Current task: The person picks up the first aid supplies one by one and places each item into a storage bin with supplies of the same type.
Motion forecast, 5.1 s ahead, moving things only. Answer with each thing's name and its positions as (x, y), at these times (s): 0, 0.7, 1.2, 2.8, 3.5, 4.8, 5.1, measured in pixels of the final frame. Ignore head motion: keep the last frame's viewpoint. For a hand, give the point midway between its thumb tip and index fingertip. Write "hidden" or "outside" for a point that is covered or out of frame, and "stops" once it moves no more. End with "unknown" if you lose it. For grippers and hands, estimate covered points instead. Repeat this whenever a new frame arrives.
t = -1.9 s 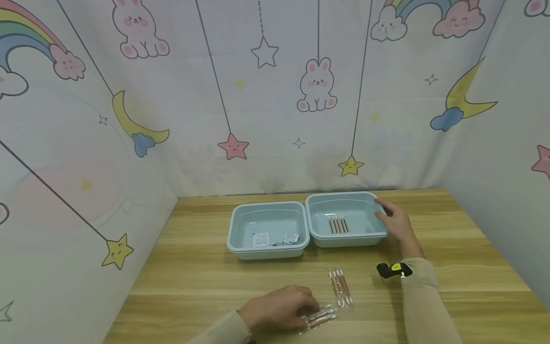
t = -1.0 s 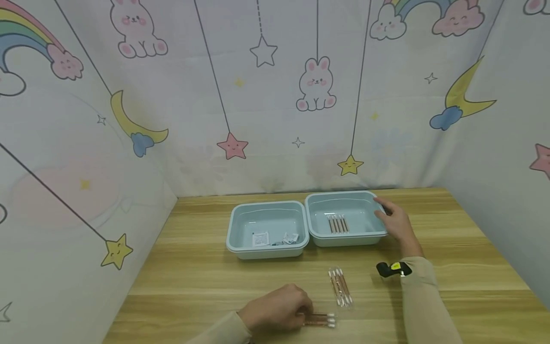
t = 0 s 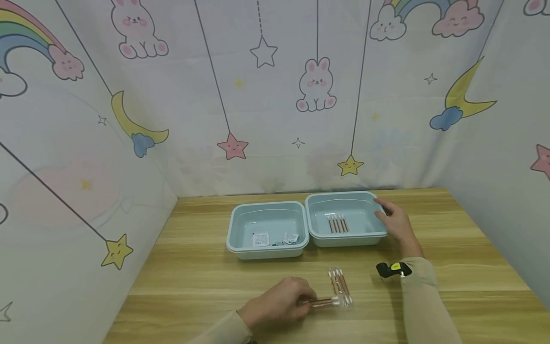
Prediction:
clear packet of brown cotton swabs: (321, 303) (320, 288) (321, 277) (325, 253) (325, 246) (326, 236) (326, 234)
left hand: (308, 301) (307, 287) (307, 276) (311, 256) (312, 250) (315, 240) (314, 238)

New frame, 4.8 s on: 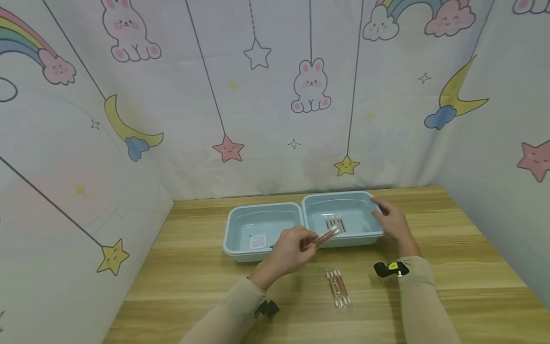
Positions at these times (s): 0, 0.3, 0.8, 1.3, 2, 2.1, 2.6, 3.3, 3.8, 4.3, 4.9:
clear packet of brown cotton swabs: (323, 237) (322, 235) (322, 230) (324, 227) (322, 224) (322, 223) (322, 221) (324, 220) (325, 219) (324, 217) (317, 228)
left hand: (312, 241) (311, 239) (310, 233) (312, 232) (311, 228) (311, 227) (312, 225) stops

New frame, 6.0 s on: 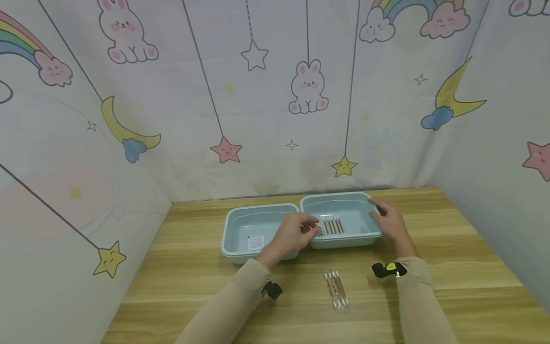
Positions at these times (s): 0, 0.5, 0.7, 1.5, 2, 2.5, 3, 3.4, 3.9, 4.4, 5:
left hand: (314, 226) (325, 244) (329, 250) (332, 262) (331, 264) (332, 266) (333, 267) (334, 266) (333, 267) (331, 271) (329, 273)

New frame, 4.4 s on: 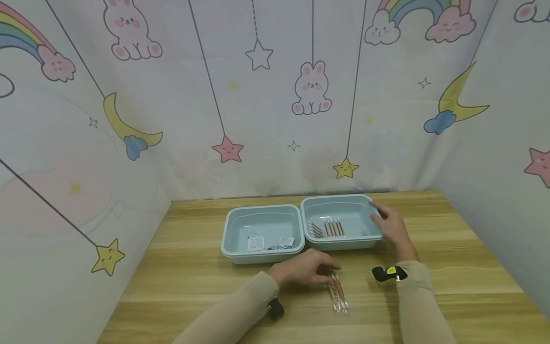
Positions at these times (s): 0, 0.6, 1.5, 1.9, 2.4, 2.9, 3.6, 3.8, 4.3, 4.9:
clear packet of brown cotton swabs: (337, 291) (337, 291) (339, 294) (338, 295) (339, 296) (341, 292) (342, 289) (342, 288) (343, 283) (343, 279)
left hand: (331, 273) (329, 275) (325, 278) (324, 279) (322, 281) (324, 280) (324, 277) (324, 277) (324, 275) (322, 271)

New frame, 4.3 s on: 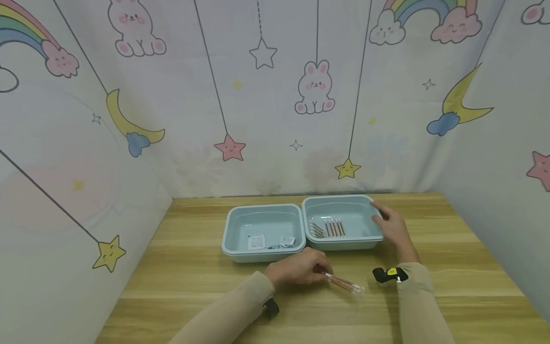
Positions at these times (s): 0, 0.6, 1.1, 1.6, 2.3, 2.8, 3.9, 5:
clear packet of brown cotton swabs: (343, 284) (343, 279) (343, 276) (344, 273) (345, 272) (344, 268) (342, 261) (343, 257)
left hand: (324, 275) (323, 272) (322, 270) (323, 267) (324, 266) (324, 263) (322, 257) (323, 254)

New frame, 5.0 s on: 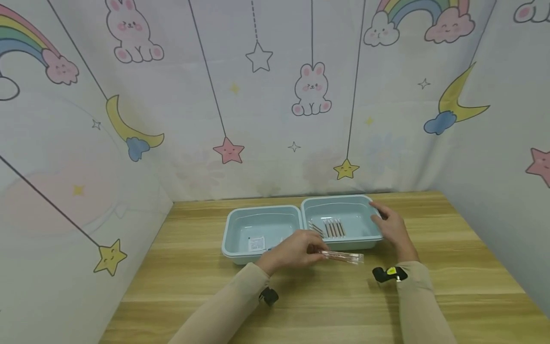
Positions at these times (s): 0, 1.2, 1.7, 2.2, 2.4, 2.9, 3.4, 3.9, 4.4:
clear packet of brown cotton swabs: (342, 257) (340, 249) (339, 247) (338, 242) (336, 241) (333, 237) (333, 235) (331, 233) (330, 231)
left hand: (322, 254) (320, 247) (320, 245) (319, 242) (318, 242) (317, 238) (316, 236) stops

